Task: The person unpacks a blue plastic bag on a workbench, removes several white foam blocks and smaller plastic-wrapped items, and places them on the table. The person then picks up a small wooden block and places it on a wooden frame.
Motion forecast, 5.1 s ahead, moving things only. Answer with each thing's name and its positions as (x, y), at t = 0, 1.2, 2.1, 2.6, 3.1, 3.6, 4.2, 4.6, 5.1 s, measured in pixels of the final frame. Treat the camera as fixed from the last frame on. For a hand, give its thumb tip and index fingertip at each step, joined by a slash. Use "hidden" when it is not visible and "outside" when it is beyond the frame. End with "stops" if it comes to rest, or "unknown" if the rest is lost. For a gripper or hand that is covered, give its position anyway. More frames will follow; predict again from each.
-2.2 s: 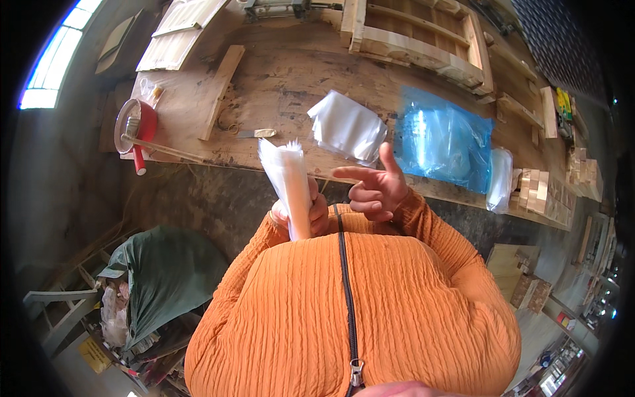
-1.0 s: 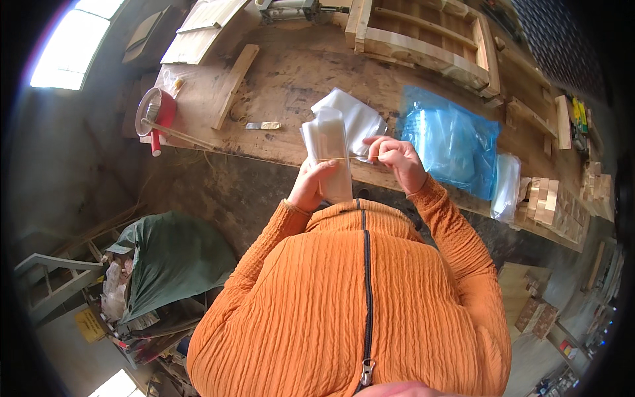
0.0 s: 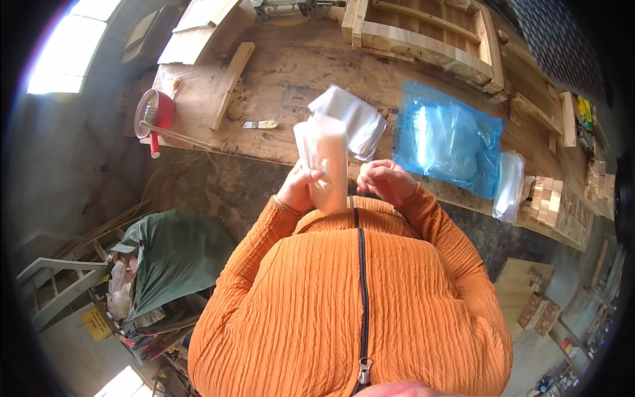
rolled bundle of clear plastic bags: (325, 163) (290, 133) (206, 155) (206, 134) (233, 113) (277, 99) (240, 91) (263, 104) (267, 83)
thin yellow rubber band: hidden hidden hidden (239, 124) (269, 112) (282, 100) (298, 85) hidden hidden
left hand: (319, 171)/(335, 149) (299, 147)/(305, 121) (210, 161)/(226, 148) (213, 141)/(229, 124) (232, 129)/(254, 117) (273, 120)/(279, 113) (250, 112)/(253, 84) (266, 112)/(269, 103) (273, 105)/(284, 86)
right hand: (377, 164)/(369, 172) (306, 134)/(309, 134) (251, 107)/(250, 100) (239, 120)/(244, 118) (305, 97)/(289, 105) (244, 129)/(262, 127) (343, 70)/(283, 78) (263, 79)/(278, 103) (262, 118)/(272, 104)

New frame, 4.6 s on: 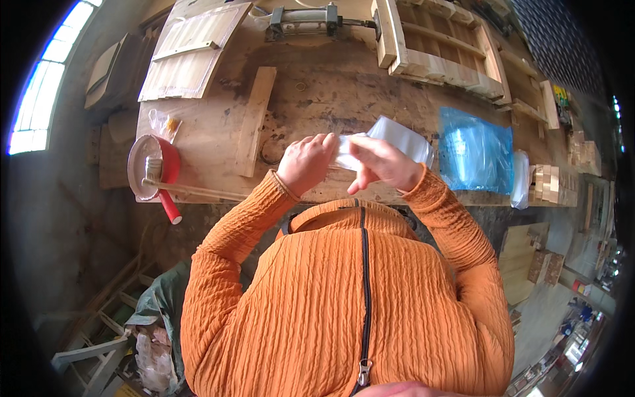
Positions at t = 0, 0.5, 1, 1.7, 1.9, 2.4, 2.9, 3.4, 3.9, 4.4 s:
rolled bundle of clear plastic bags: (346, 152) (331, 122) (362, 156) (310, 144) (299, 148) stops
flat stack of clear plastic bags: (403, 142) (403, 142) (403, 142) (403, 142) (403, 142) (403, 142) (403, 142) (399, 159) (397, 166) (401, 167)
crumpled white rag: hidden hidden hidden hidden hidden (528, 174) (528, 174) (528, 174) (519, 172) (561, 172)
left hand: (329, 155)/(330, 145) (338, 148)/(338, 122) (357, 172)/(365, 139) (312, 160)/(306, 144) (292, 163)/(284, 137) (366, 159)/(366, 121) (391, 160)/(400, 124) (382, 153)/(388, 128) (385, 153)/(380, 141) (386, 152)/(381, 141)
right hand: (365, 129)/(346, 145) (334, 165)/(338, 147) (368, 120)/(350, 118) (413, 127)/(412, 122) (462, 136)/(461, 133) (577, 163)/(576, 161) (592, 165)/(590, 163) (536, 184)/(532, 180) (523, 178)/(522, 181) (567, 182)/(565, 170)

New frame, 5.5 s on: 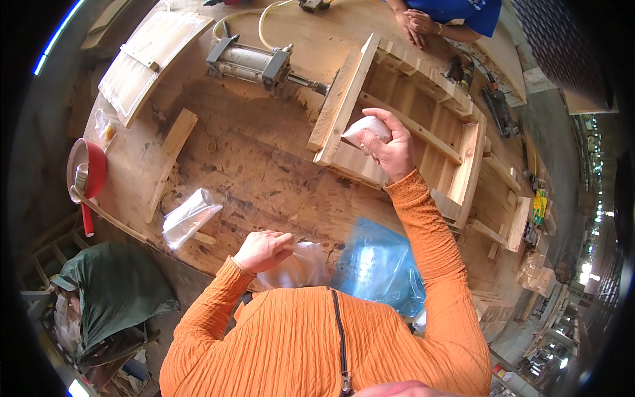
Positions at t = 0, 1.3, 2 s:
crumpled white rag: (367, 132) (387, 70) (396, 41)
right hand: (360, 134)/(366, 121) (379, 63)/(388, 65) (388, 34)/(398, 37)

